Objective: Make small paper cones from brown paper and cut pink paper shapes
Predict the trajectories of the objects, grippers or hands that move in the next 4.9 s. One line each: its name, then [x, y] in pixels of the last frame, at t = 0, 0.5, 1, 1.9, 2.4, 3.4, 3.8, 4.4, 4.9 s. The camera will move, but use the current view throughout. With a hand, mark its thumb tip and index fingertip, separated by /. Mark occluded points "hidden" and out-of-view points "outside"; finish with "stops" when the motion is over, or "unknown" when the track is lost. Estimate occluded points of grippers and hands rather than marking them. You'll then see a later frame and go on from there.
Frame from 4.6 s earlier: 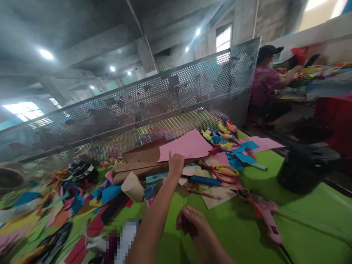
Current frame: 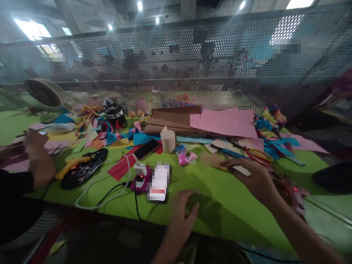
small brown paper piece: [212, 160] [217, 198] [220, 202] [216, 174] [214, 177] [221, 193] [218, 186] [215, 177] [218, 173]
left hand: [195, 204]/[197, 193] [218, 226]/[219, 207] [204, 208]/[213, 210] [211, 162]/[209, 160] [213, 166]/[211, 168] [225, 180]/[224, 182] unknown
right hand: [229, 168]/[224, 167] [237, 209]/[228, 201] [228, 194]/[221, 185] [222, 169]/[223, 168] [233, 164]/[230, 168] [237, 168]/[252, 181] [237, 168]/[252, 180] [230, 170]/[228, 166] [227, 172]/[225, 162]

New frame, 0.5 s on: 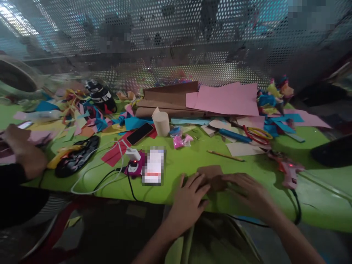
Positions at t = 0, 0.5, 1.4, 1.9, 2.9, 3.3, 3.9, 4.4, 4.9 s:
small brown paper piece: [211, 177] [213, 181] [210, 156] [209, 158] [214, 173] [212, 167] [209, 158] [212, 154] [212, 152]
left hand: [210, 202]/[211, 186] [197, 187]/[206, 188] [205, 144]/[203, 142] [207, 148]/[205, 150] [218, 161]/[217, 163] unknown
right hand: [228, 187]/[220, 180] [221, 173]/[215, 166] [216, 151]/[218, 150] [228, 145]/[225, 149] [232, 149]/[245, 161] [232, 149]/[246, 159] [224, 151]/[223, 147] [221, 153]/[219, 144] [219, 161]/[210, 156]

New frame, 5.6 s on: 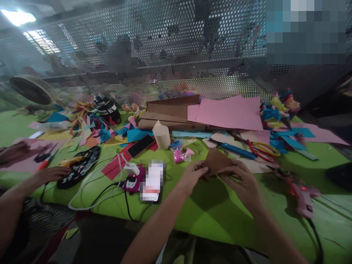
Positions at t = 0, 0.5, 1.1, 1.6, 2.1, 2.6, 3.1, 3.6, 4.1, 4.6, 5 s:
small brown paper piece: [218, 162] [218, 162] [222, 159] [223, 161] [222, 161] [225, 159] [226, 160] [226, 159] [227, 159] [227, 159] [231, 157]
left hand: [213, 168]/[212, 163] [210, 175]/[217, 166] [216, 170]/[216, 165] [216, 170]/[216, 170] [216, 169]/[217, 169] [214, 167]/[217, 170] [211, 165]/[216, 172] [210, 166]/[211, 172] [206, 166]/[209, 172] [208, 166]/[208, 171] [203, 166]/[204, 170]
right hand: [221, 173]/[218, 173] [218, 168]/[220, 171] [220, 163]/[224, 168] [224, 162]/[229, 168] [225, 162]/[233, 168] [225, 163]/[232, 167] [226, 162]/[234, 166] [226, 162]/[234, 166] [228, 161]/[237, 166] [228, 161]/[237, 166] [230, 160]/[239, 165]

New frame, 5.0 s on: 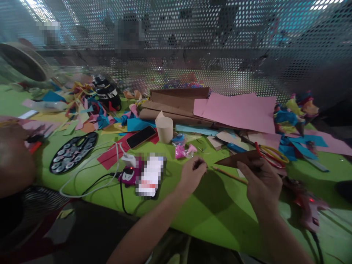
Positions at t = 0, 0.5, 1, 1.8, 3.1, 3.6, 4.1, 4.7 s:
small brown paper piece: [238, 159] [232, 161] [231, 163] [228, 164] [229, 164] [232, 162] [226, 165] [212, 157]
left hand: [206, 165]/[206, 169] [216, 167]/[218, 167] [214, 169]/[216, 168] [215, 170]/[217, 174] [212, 166]/[212, 171] [212, 165]/[212, 169] [213, 166]/[212, 168] [208, 160]/[205, 163]
right hand: [237, 162]/[246, 168] [231, 165]/[238, 170] [230, 165]/[242, 166] [228, 165]/[242, 160] [226, 166]/[226, 160] [231, 163]/[232, 159] [224, 165]/[226, 161] [254, 152]/[251, 149]

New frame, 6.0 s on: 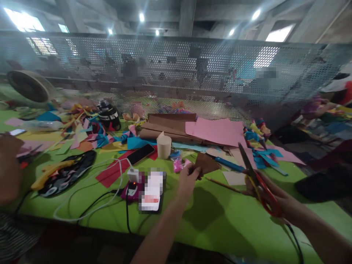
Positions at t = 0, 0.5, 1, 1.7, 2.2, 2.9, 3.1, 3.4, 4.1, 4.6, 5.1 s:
small brown paper piece: [205, 164] [205, 164] [208, 166] [209, 166] [209, 166] [211, 167] [210, 167] [211, 167] [212, 171] stops
scissors with red and yellow handles: hidden [245, 193] [244, 191] [241, 188] [243, 189] [244, 191] [244, 191] stops
left hand: [204, 166]/[200, 171] [204, 166]/[200, 171] [205, 169]/[203, 173] [206, 169]/[203, 172] [206, 170]/[204, 173] [207, 169]/[204, 174] [206, 169]/[204, 174] [205, 169]/[204, 174] [206, 172]/[205, 176] [207, 173]/[206, 178] [209, 173]/[207, 179]

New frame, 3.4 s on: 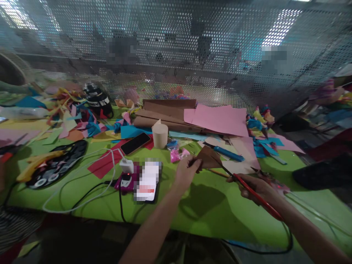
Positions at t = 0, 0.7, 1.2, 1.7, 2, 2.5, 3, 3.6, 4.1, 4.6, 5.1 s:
small brown paper piece: [208, 158] [210, 161] [211, 162] [212, 163] [213, 165] [215, 167] [216, 168] [209, 167] [212, 161] [209, 167] [202, 158]
scissors with red and yellow handles: [244, 184] [245, 185] [245, 186] [244, 186] [245, 187] [244, 187] [244, 187] [256, 157] [238, 162] [233, 167] [241, 182]
left hand: [203, 159]/[201, 165] [204, 162]/[202, 167] [204, 164]/[203, 169] [206, 164]/[204, 170] [207, 166]/[204, 171] [210, 167]/[205, 174] [209, 169]/[206, 174] [205, 164]/[204, 168] [205, 161]/[203, 165] [210, 169]/[207, 169] [202, 159]/[200, 160]
right hand: [234, 191]/[226, 184] [236, 193]/[226, 181] [234, 191]/[226, 184] [233, 191]/[227, 185] [235, 195]/[225, 181] [233, 192]/[224, 184] [232, 193]/[227, 186] [239, 161]/[240, 156] [220, 168]/[225, 157] [219, 172]/[219, 160] [233, 184]/[222, 175]

